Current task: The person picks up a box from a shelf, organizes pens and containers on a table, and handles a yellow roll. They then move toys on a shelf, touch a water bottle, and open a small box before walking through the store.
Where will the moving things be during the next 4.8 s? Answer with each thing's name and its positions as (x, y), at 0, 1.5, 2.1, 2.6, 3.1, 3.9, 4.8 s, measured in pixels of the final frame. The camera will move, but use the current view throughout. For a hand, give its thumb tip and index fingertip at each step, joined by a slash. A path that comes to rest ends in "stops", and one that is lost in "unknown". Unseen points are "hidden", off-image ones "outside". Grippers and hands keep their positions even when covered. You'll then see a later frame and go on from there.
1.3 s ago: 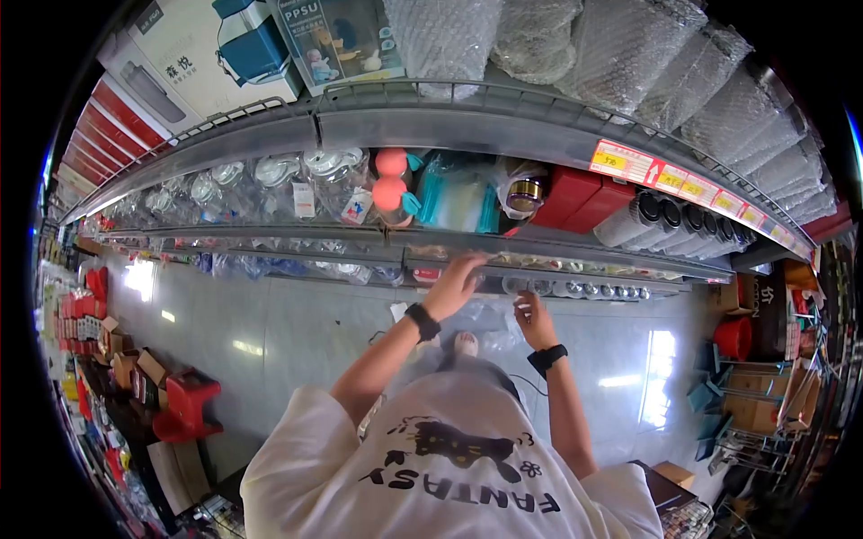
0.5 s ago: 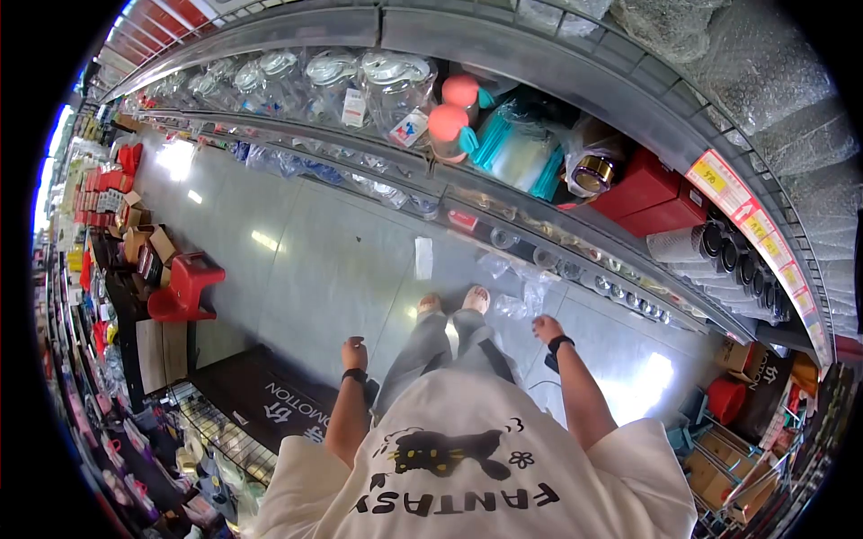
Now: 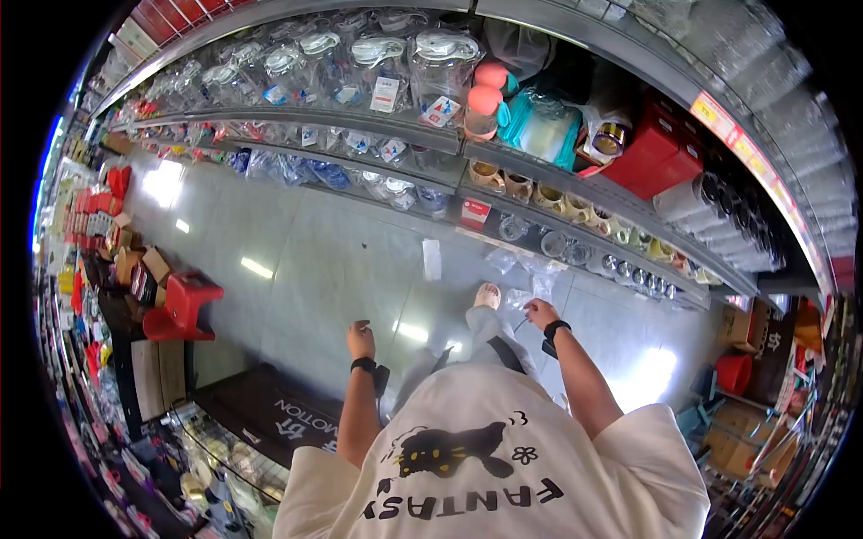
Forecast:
left hand: (365, 330)/(367, 323) (372, 385)/(373, 382) (432, 406)/(429, 404) (495, 417)/(495, 414) (547, 384)/(545, 383) (686, 394)/(684, 391) (731, 363)/(728, 361)
right hand: (528, 308)/(524, 308) (517, 470)/(514, 464) (554, 476)/(552, 470) (526, 496)/(524, 492) (591, 480)/(589, 475) (627, 485)/(625, 483) (711, 433)/(710, 431)

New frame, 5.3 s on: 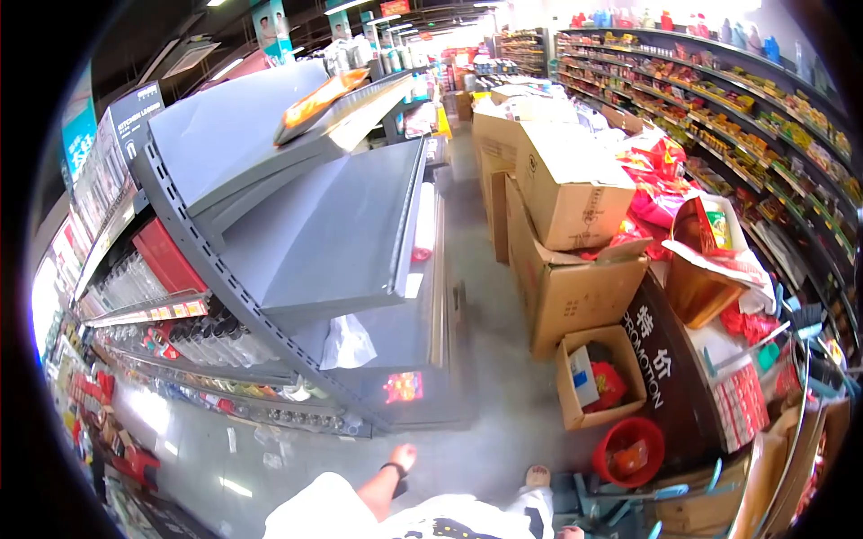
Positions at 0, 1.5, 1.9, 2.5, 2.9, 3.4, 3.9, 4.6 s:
left hand: (413, 452)/(414, 451) (417, 532)/(418, 530) outside outside outside outside outside (153, 511)/(157, 513)
right hand: (565, 524)/(565, 522) (550, 426)/(549, 428) (473, 463)/(479, 458) (349, 473)/(351, 474) (261, 464)/(263, 466) (194, 484)/(197, 487) (198, 466)/(200, 467) (137, 463)/(139, 464)

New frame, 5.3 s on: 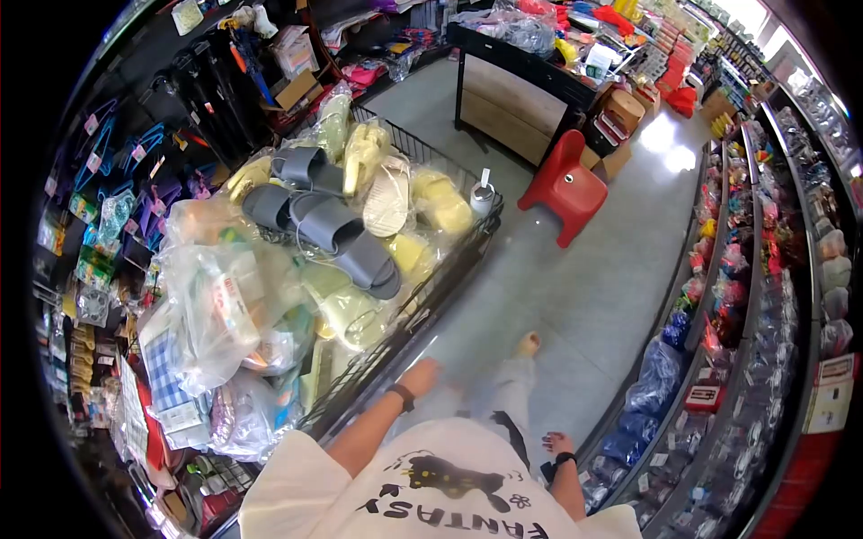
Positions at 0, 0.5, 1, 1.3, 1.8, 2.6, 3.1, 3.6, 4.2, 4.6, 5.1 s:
left hand: (436, 379)/(440, 371) (512, 237)/(506, 215) (497, 181)/(493, 180) (480, 107)/(475, 102) (506, 38)/(502, 39) (432, 8)/(430, 8) (369, 5)/(368, 4) outside outside outside (427, 12)/(426, 12)
right hand: (550, 434)/(547, 433) (621, 343)/(615, 342) (592, 220)/(588, 221) (567, 167)/(563, 170) (515, 110)/(511, 113) (451, 68)/(449, 71) (414, 52)/(412, 55) (409, 40)/(409, 42) (427, 24)/(431, 25) (397, 56)/(400, 59) (384, 95)/(387, 99)

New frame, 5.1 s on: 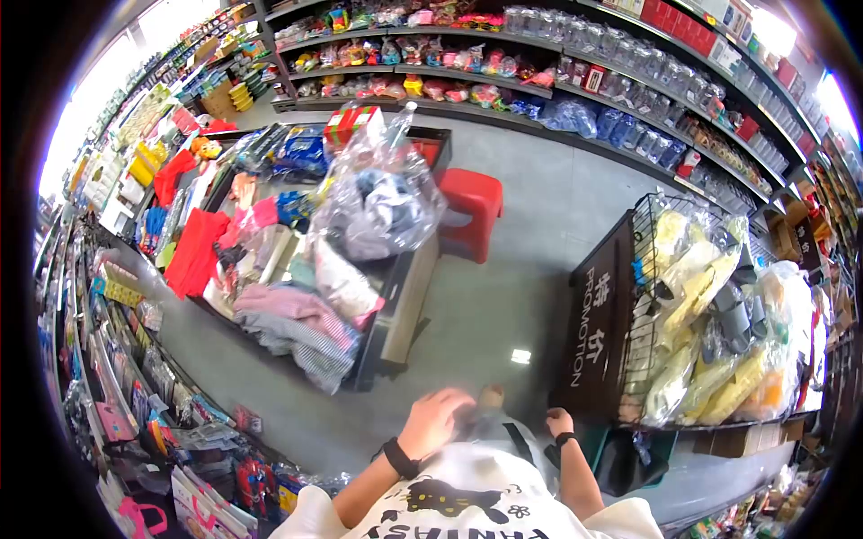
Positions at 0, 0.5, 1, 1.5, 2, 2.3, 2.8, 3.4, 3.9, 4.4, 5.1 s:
black smartphone: hidden (407, 158) (407, 158) (407, 158) (406, 160) (405, 161) (405, 158) (405, 159) (405, 163) (456, 210) hidden
left hand: (449, 412)/(467, 403) (491, 265)/(503, 246) (467, 197)/(467, 179) (495, 290)/(485, 285) (504, 320)/(498, 318) (502, 326)/(494, 322) (501, 329)/(493, 325) (504, 329)/(497, 326) (508, 329)/(500, 327) (536, 335)/(527, 334) (556, 387)/(553, 384)
right hand: (547, 418)/(548, 412) (513, 243)/(511, 237) (423, 155)/(403, 148) (422, 165)/(389, 167) (422, 165)/(390, 163) (423, 167)/(390, 162) (424, 165)/(390, 158) (423, 164)/(388, 157) (424, 165)/(391, 160) (476, 209)/(470, 214) (465, 388)/(460, 391)

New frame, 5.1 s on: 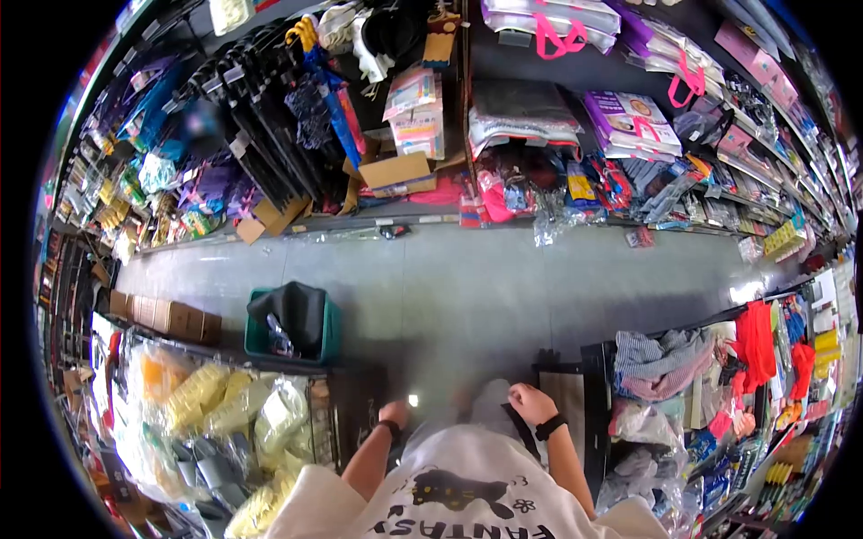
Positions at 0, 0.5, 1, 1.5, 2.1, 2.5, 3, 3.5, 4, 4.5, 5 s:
left hand: (404, 409)/(407, 409) (407, 347)/(409, 348) (495, 233)/(497, 236) (586, 197)/(586, 201) (652, 198)/(649, 202) (686, 206)/(683, 209) (718, 213)/(716, 216) (740, 214)/(741, 217) (719, 218)/(716, 221) (765, 190)/(764, 186) (776, 175)/(776, 168)
right hand: (512, 397)/(514, 392) (523, 277)/(525, 276) (603, 247)/(601, 247) (667, 233)/(665, 235) (709, 239)/(707, 243) (744, 249)/(742, 253) (759, 254)/(757, 257) (771, 241)/(769, 243) (770, 231)/(768, 233) (778, 204)/(779, 200) (768, 177)/(768, 169)

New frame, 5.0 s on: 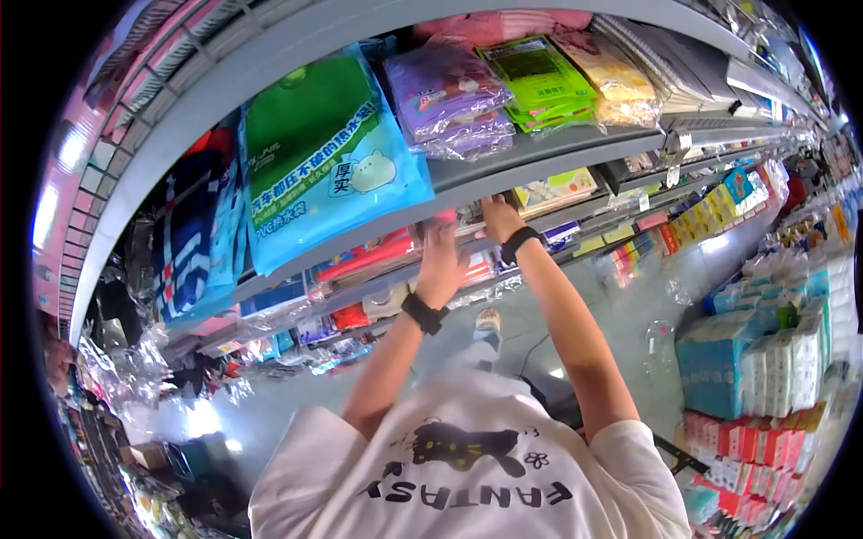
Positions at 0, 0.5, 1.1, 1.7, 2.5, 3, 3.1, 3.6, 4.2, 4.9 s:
stack of red cartoon-cover notebooks: (369, 253) (369, 253) (379, 251) (359, 262) (370, 248) (364, 255) (360, 255) (362, 253) (360, 255) (358, 267)
left hand: (462, 251)/(456, 224) (335, 254)/(326, 250) (354, 255)/(326, 232) (354, 290)/(321, 284) (351, 270)/(319, 252) (342, 275)/(318, 262) (344, 273)/(316, 260) (347, 271)/(318, 263) (337, 275)/(324, 273) (387, 441)/(370, 434)
right hand: (481, 232)/(485, 196) (432, 221)/(435, 209) (386, 226)/(387, 210) (394, 267)/(384, 211) (408, 241)/(393, 204) (402, 259)/(387, 210) (398, 259)/(384, 208) (403, 251)/(385, 210) (409, 247)/(390, 216) (344, 333)/(308, 298)

